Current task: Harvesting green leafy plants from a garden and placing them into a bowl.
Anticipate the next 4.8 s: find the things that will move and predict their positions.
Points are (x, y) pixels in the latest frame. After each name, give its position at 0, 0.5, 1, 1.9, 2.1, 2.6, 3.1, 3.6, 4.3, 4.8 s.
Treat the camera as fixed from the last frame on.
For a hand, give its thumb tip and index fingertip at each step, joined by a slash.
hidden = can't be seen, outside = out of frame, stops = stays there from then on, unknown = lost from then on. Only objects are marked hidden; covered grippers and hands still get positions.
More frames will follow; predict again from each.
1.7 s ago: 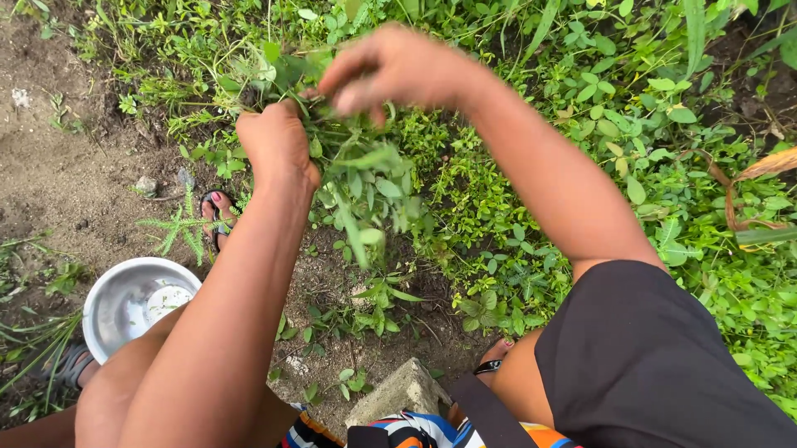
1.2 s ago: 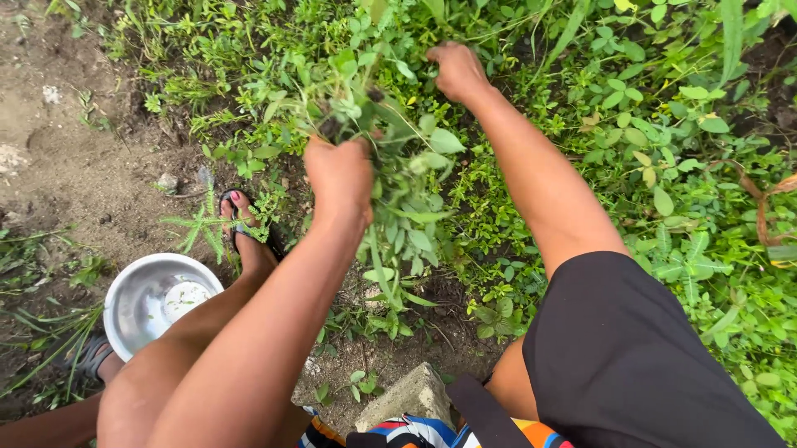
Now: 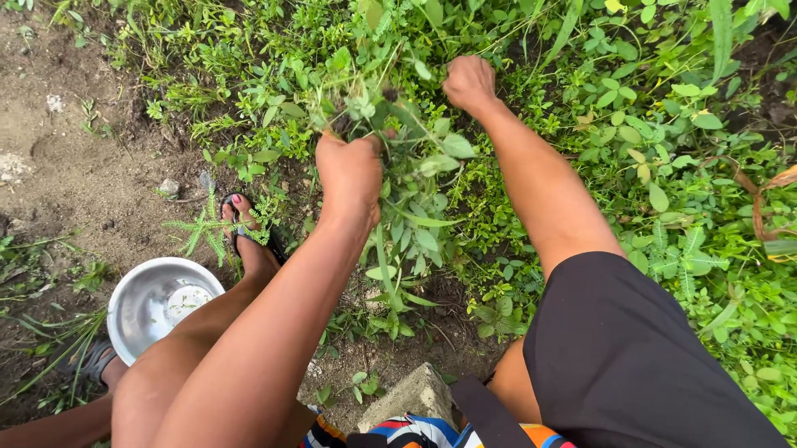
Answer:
bunch of green leafy plants: (386, 159) (387, 150) (373, 156) (357, 164) (355, 161) (356, 155) (361, 157) (382, 140) (352, 156) (350, 159)
left hand: (383, 135)/(373, 108) (374, 125)/(362, 105) (349, 108)/(353, 121) (349, 146)/(333, 120) (348, 145)/(333, 122) (347, 137)/(337, 115) (353, 135)/(339, 109) (387, 130)/(383, 99) (347, 137)/(337, 113) (343, 141)/(331, 120)
right hand: (455, 79)/(456, 83) (474, 48)/(483, 41) (387, 141)/(393, 136) (424, 34)/(417, 30) (433, 47)/(436, 47) (429, 75)/(429, 79) (406, 183)/(406, 162) (408, 98)/(414, 92) (432, 88)/(431, 88) (427, 113)/(420, 105)

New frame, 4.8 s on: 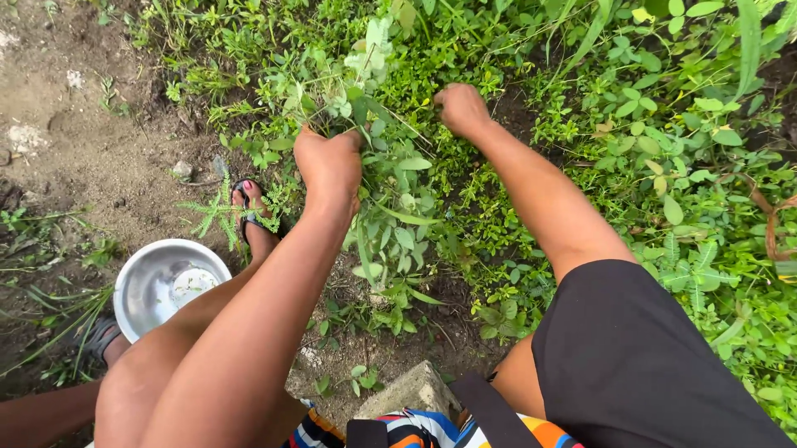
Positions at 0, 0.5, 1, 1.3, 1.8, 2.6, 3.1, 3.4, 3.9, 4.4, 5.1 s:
bunch of green leafy plants: (367, 152) (362, 147) (361, 135) (341, 152) (330, 157) (356, 143) (341, 149) (339, 146) (339, 147) (337, 145) (368, 130)
left hand: (362, 133)/(350, 113) (358, 127)/(346, 106) (355, 109)/(339, 80) (333, 139)/(327, 116) (319, 139)/(305, 118) (357, 116)/(352, 98) (339, 133)/(324, 103) (329, 128)/(307, 103) (334, 130)/(311, 102) (330, 126)/(308, 96) (369, 112)/(349, 76)
right hand: (442, 112)/(435, 103) (418, 70)/(423, 64) (369, 94)/(363, 86) (391, 111)/(381, 104) (400, 144)/(402, 141) (362, 90)/(366, 86) (394, 119)/(385, 116) (415, 128)/(413, 128) (393, 138)/(393, 137) (399, 140)/(397, 139) (360, 96)/(368, 96)

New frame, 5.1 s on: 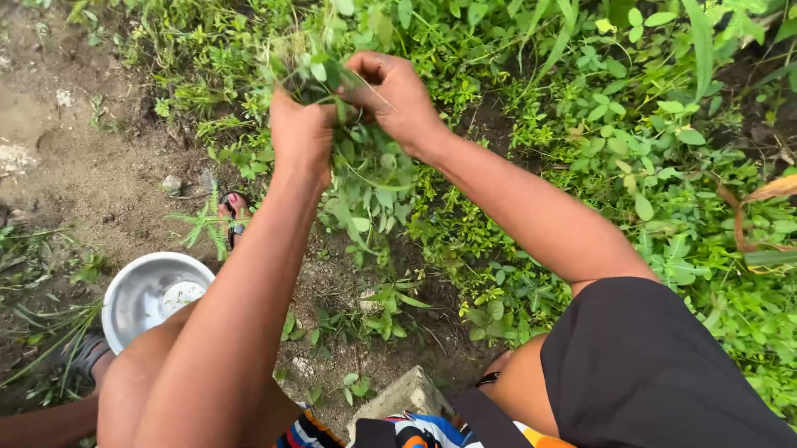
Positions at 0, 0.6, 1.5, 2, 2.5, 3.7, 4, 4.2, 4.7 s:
bunch of green leafy plants: (346, 124) (345, 89) (376, 100) (358, 199) (399, 191) (379, 198) (376, 196) (377, 197) (383, 197)
left hand: (347, 107)/(328, 74) (316, 25)/(308, 15) (366, 62)/(359, 69) (345, 170)/(341, 162) (387, 188)/(371, 165) (371, 202)/(362, 182) (370, 198)/(360, 176) (370, 204)/(361, 185) (376, 205)/(364, 189)
right hand: (338, 92)/(345, 92) (435, 58)/(428, 49) (410, 43)/(404, 35) (411, 32)/(404, 21) (395, 22)/outside (374, 45)/(364, 7) (365, 52)/(366, 45) (369, 42)/(373, 44) (383, 23)/(381, 31)

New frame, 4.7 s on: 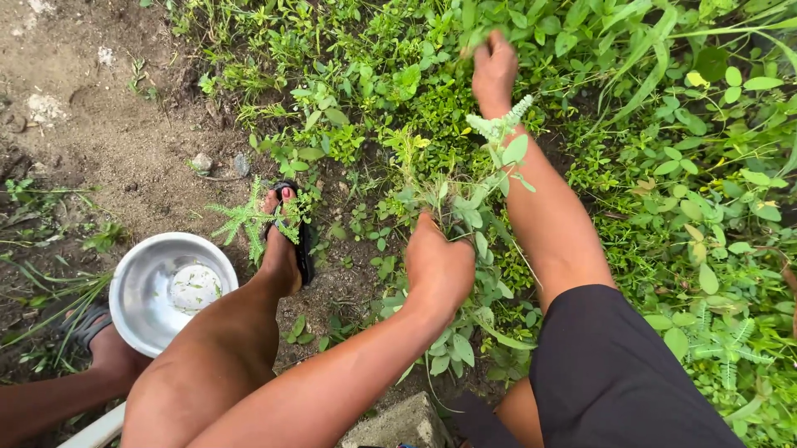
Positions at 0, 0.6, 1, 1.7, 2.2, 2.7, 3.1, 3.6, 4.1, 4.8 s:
bunch of green leafy plants: (463, 234) (454, 235) (447, 228) (450, 236) (454, 238) (453, 235) (457, 234) (443, 229) stops
left hand: (456, 242)/(442, 220) (453, 241)/(443, 215) (449, 237)/(440, 208) (447, 243)/(438, 217) (453, 245)/(444, 226) (453, 245)/(445, 223) (453, 244)/(445, 219) (447, 238)/(440, 207) (454, 238)/(443, 203) (454, 237)/(444, 198)
right hand: (476, 41)/(472, 48) (447, 72)/(439, 57) (439, 75)/(434, 68) (425, 94)/(417, 72) (441, 79)/(438, 82) (451, 34)/(451, 22) (423, 83)/(424, 73) (427, 98)/(414, 87) (404, 66)/(414, 43) (404, 88)/(385, 84)

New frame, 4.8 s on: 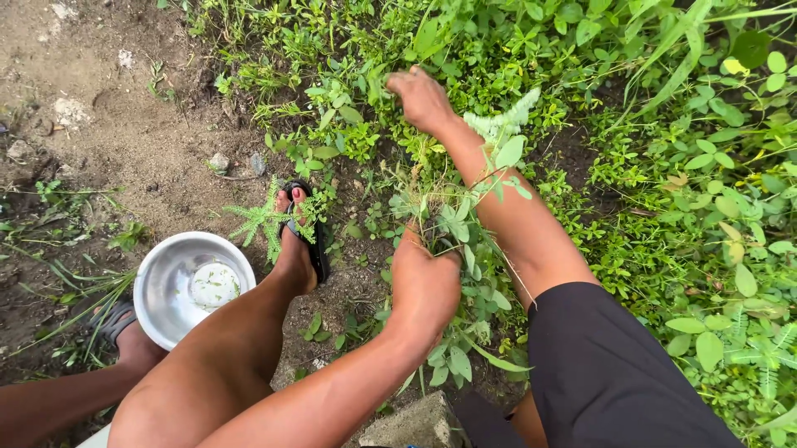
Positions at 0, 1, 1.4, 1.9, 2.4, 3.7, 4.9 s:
bunch of green leafy plants: (452, 243) (414, 212) (395, 171) (369, 188) (315, 183) (330, 169) (452, 192)
left hand: (459, 253)/(449, 211) (404, 204)/(389, 163) (374, 149)/(347, 117) (349, 133)/(315, 101) (248, 74)/(230, 69) (295, 145)/(273, 140) (443, 139)/(420, 134)
right hand: (410, 88)/(390, 84) (466, 42)/(461, 25) (397, 131)/(381, 104) (398, 136)/(359, 134) (416, 131)/(411, 121) (357, 113)/(348, 107) (559, 207)/(528, 138)

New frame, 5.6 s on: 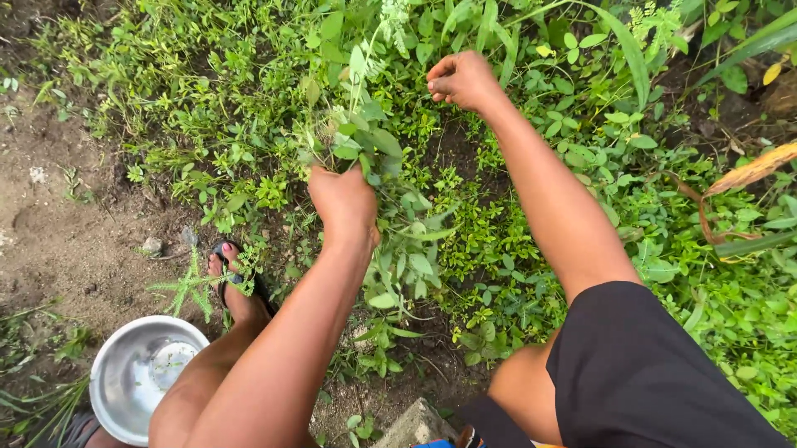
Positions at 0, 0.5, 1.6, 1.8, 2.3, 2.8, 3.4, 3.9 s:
bunch of green leafy plants: (374, 187) (370, 187) (351, 189) (346, 185) (330, 176) (344, 187) (349, 163) (362, 168)
left hand: (363, 155)/(351, 146) (360, 169)/(354, 161) (343, 161)/(333, 145) (334, 149)/(318, 128) (313, 167)/(304, 139) (333, 158)/(325, 140) (341, 145)/(338, 132) (353, 148)/(349, 132)
right hand: (431, 86)/(430, 81) (427, 62)/(452, 24) (438, 8)/(429, 5) (377, 103)/(373, 108) (351, 172)/(330, 165) (446, 48)/(439, 38) (463, 66)/(457, 58) (458, 44)/(451, 51)

